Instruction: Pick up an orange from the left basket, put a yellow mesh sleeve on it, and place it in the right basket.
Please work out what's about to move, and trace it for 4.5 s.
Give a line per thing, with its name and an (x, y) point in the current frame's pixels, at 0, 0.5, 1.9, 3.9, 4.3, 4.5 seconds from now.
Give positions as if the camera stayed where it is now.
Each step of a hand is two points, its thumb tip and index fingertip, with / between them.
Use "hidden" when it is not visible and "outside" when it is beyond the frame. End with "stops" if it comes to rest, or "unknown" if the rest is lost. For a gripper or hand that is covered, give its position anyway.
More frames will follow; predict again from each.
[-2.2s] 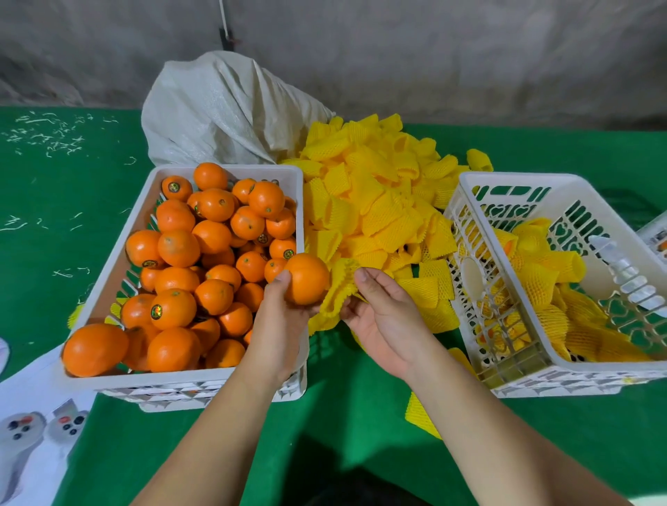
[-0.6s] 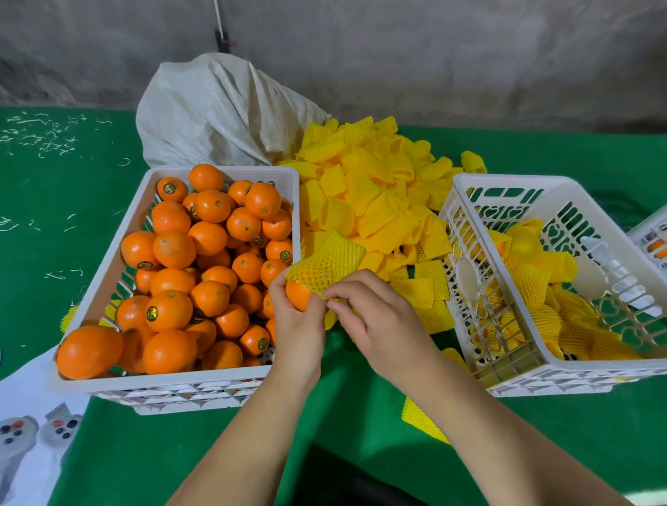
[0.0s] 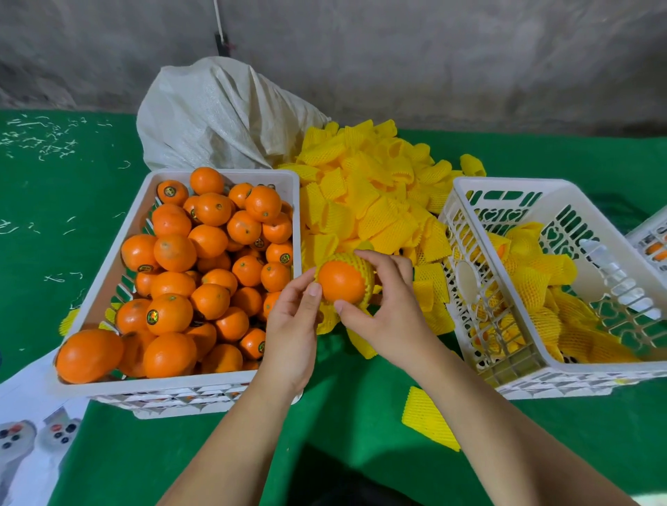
orange: (342, 281) (364, 280) (358, 279) (574, 305) stops
yellow mesh sleeve: (356, 265) (370, 266) (354, 275) (574, 305) stops
orange: (254, 343) (254, 343) (254, 343) hidden hidden (289, 284)
left hand: (316, 284)/(316, 271) (330, 287)/(338, 278) (354, 291)/(371, 286) unknown
right hand: (334, 305)/(355, 252) (360, 283)/(371, 254) (385, 274)/(381, 243) (472, 296)/(497, 242) (410, 357)/(398, 329) (394, 380)/(376, 351)

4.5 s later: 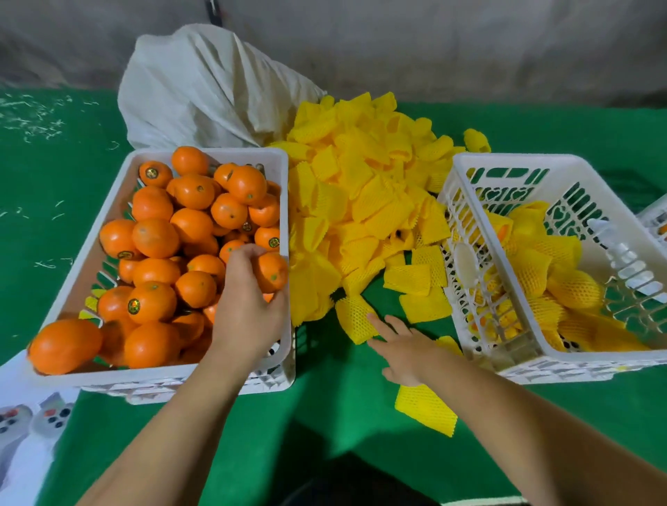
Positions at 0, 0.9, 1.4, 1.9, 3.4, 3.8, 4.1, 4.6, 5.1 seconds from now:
orange: (270, 271) (327, 285) (322, 287) (308, 272) (413, 234) (506, 225) (556, 233) (539, 221) (539, 221)
yellow mesh sleeve: (356, 318) (345, 261) (333, 250) (316, 258) (410, 229) (504, 220) (557, 227) (539, 218) (539, 218)
orange: hidden hidden hidden hidden hidden hidden hidden (263, 266) (299, 277)
left hand: (292, 280)/(266, 252) (339, 293)/(336, 262) (338, 292)/(336, 272) (318, 287)/(289, 258) (267, 303)/(260, 286) unknown
right hand: (387, 366)/(370, 337) (351, 267)/(348, 254) (345, 264)/(341, 255) (318, 300)/(315, 287) (387, 243)/(423, 213) (483, 227)/(505, 221) (525, 240)/(594, 234) (469, 256)/(492, 224) (312, 284)/(303, 259)

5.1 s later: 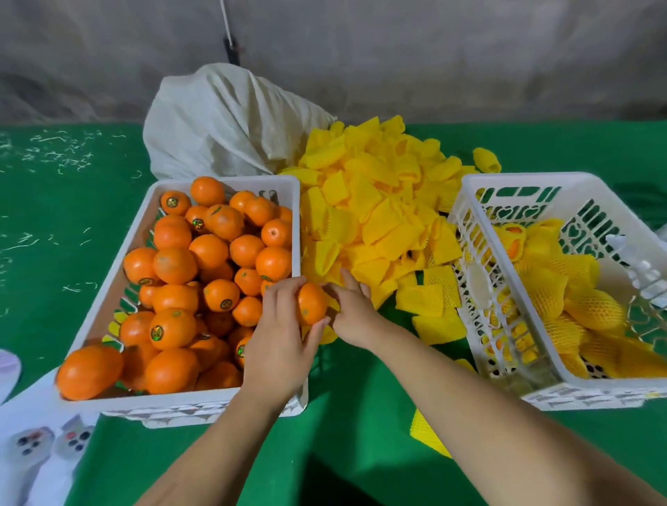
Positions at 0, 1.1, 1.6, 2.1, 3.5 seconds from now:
orange: (310, 303) (320, 303) (352, 329) (315, 294) (329, 290)
yellow mesh sleeve: hidden (345, 281) (350, 278) (344, 267) (323, 283)
left hand: (328, 317)/(304, 279) (336, 314)/(320, 275) (366, 334)/(364, 298) (333, 289)/(298, 274) (303, 304)/(325, 295)
right hand: (323, 308)/(314, 283) (349, 295)/(349, 280) (361, 288)/(366, 275) (346, 296)/(345, 288) (328, 315)/(353, 263)

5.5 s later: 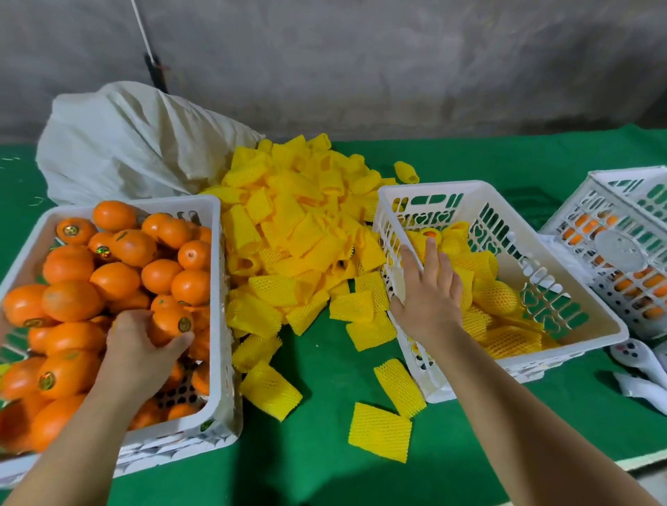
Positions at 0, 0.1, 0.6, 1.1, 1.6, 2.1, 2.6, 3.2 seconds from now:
orange: (171, 323) (179, 298) (258, 323) (262, 320) (260, 329) (247, 329) (263, 341) (233, 314)
yellow mesh sleeve: (271, 390) (271, 390) (271, 390) (277, 293) (271, 302) (266, 305) (264, 292) (234, 304)
left hand: (196, 334)/(174, 324) (200, 310)/(163, 292) (268, 343)/(249, 305) (275, 337)/(250, 304) (276, 344)/(252, 295) (257, 340)/(247, 301) (270, 351)/(265, 308) (253, 308)/(241, 293)
right hand: (391, 297)/(410, 247) (369, 300)/(384, 248) (271, 377)/(283, 334) (286, 314)/(287, 315) (288, 315)/(286, 314) (280, 300)/(281, 305) (276, 308)/(272, 300) (255, 336)/(257, 317)

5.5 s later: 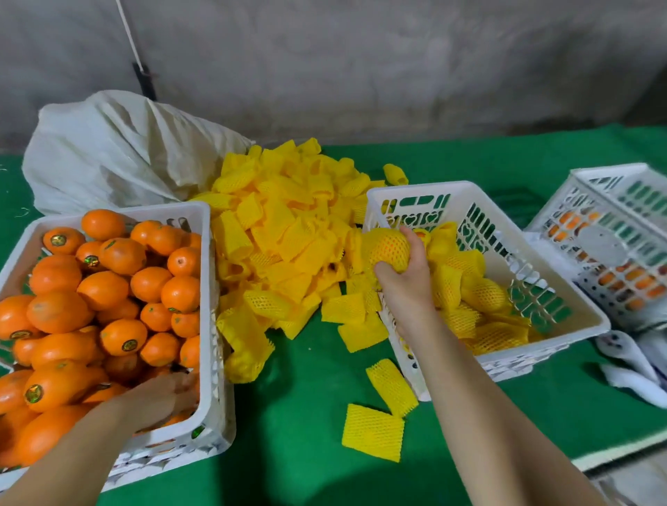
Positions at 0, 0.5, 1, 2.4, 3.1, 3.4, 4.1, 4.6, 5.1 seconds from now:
orange: (388, 251) (484, 264) stops
yellow mesh sleeve: (386, 250) (485, 263) stops
orange: hidden hidden hidden (237, 315) (254, 332) (245, 315) (224, 317) (224, 311) (230, 310)
yellow mesh sleeve: (268, 304) (268, 304) (268, 304) (260, 316) (261, 296) (257, 284) (220, 305) (222, 305) (227, 306)
right hand: (378, 265)/(400, 224) (408, 259)/(435, 237) (307, 304)/(303, 275) (261, 300)/(262, 296) (261, 298)/(268, 294) (267, 296)/(263, 290) (230, 337)/(228, 297) (250, 330)/(246, 318) (230, 336)/(243, 310)

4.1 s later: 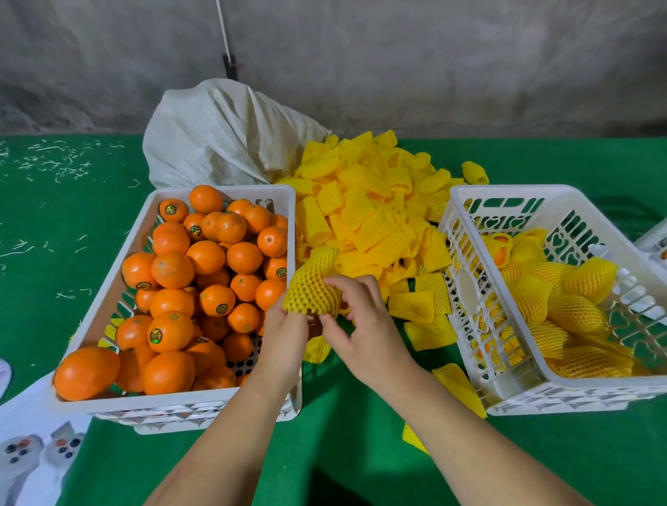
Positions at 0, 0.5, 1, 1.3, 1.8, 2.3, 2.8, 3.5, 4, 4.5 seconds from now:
orange: (312, 295) (314, 290) (321, 290) (352, 289) (526, 243) (474, 246) stops
yellow mesh sleeve: (313, 284) (315, 284) (320, 286) (350, 291) (522, 243) (474, 245) stops
white plastic basket: (553, 298) (553, 298) (553, 298) (553, 298) (553, 298) (553, 298) (568, 300) (514, 301) stops
left hand: (312, 295)/(327, 283) (316, 301)/(331, 289) (314, 303)/(326, 280) (347, 339)/(328, 269) (336, 311)/(319, 270) (328, 309)/(325, 276) (320, 301)/(320, 276) (316, 296)/(323, 281) (320, 308)/(324, 290) (286, 316)/(268, 276)
right hand: (323, 315)/(326, 277) (344, 311)/(338, 299) (330, 313)/(341, 290) (329, 290)/(357, 257) (497, 242)/(542, 234) (478, 294)/(504, 263) (494, 293)/(486, 273) (426, 296)/(435, 267) (361, 322)/(361, 286) (319, 333)/(312, 316)

